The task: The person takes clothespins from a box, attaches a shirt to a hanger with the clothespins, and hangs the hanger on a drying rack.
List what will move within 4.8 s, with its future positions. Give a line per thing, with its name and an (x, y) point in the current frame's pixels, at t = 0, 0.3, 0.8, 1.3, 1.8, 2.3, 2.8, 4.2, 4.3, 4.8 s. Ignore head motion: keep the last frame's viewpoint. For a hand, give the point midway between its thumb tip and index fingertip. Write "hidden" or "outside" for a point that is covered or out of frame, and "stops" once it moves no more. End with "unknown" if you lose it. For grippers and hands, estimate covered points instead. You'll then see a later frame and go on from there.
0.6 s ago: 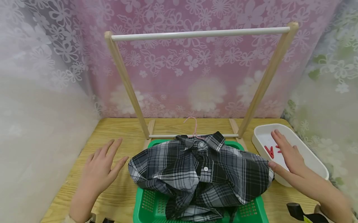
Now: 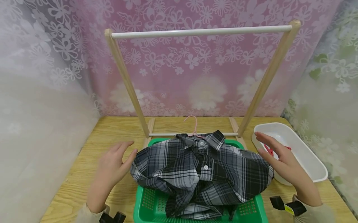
plaid shirt on pink hanger: (200, 172) (200, 172) (201, 172) (201, 172) (201, 171) (200, 167) (202, 163) (198, 163) stops
left hand: (139, 147) (147, 148) (153, 148) (152, 149) (150, 145) (146, 140) (143, 137) (127, 137) (127, 137) (123, 144)
right hand: (260, 142) (252, 145) (250, 149) (253, 159) (256, 155) (261, 147) (267, 142) (273, 140) (273, 139) (280, 138)

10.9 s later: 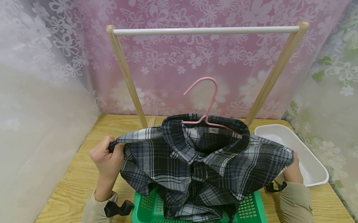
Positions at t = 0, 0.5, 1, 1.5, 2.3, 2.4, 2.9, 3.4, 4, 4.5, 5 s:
red clothespin: hidden hidden hidden (284, 142) (297, 142) (300, 142) (320, 138) (336, 136) (320, 130) (287, 129) (250, 128)

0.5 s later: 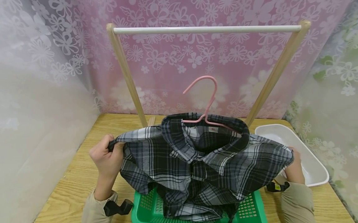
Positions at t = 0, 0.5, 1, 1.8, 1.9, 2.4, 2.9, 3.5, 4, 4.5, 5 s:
red clothespin: hidden hidden (284, 141) (297, 142) (300, 142) (319, 138) (336, 135) (320, 130) (287, 128) (249, 128) (205, 120)

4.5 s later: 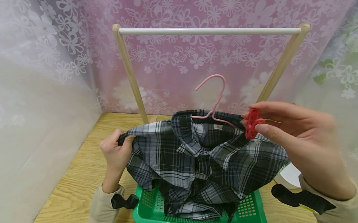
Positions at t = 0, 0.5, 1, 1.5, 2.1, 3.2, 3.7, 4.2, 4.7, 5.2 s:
red clothespin: (253, 123) (215, 114) (188, 113) (168, 114) (154, 113) (142, 119) (142, 121) stops
right hand: (262, 118) (221, 107) (190, 108) (170, 108) (155, 108) (141, 115) (140, 118) stops

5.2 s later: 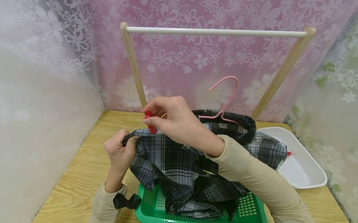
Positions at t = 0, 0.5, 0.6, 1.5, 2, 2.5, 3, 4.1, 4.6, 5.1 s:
right hand: (147, 118) (148, 118) (147, 118) (175, 125) (224, 137) (286, 126) (307, 127) (291, 142) (287, 149) (288, 154)

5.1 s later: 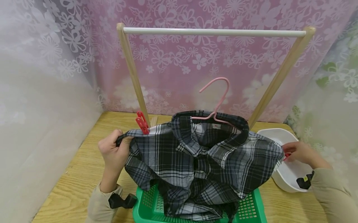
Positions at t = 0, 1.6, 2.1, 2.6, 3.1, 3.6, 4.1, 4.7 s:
red clothespin: (287, 155) (287, 148) (297, 144) (300, 137) (305, 135) (309, 133) (308, 132) (314, 132)
right hand: (286, 155) (287, 144) (297, 140) (302, 133) (308, 131) (310, 130) (308, 131) (305, 133)

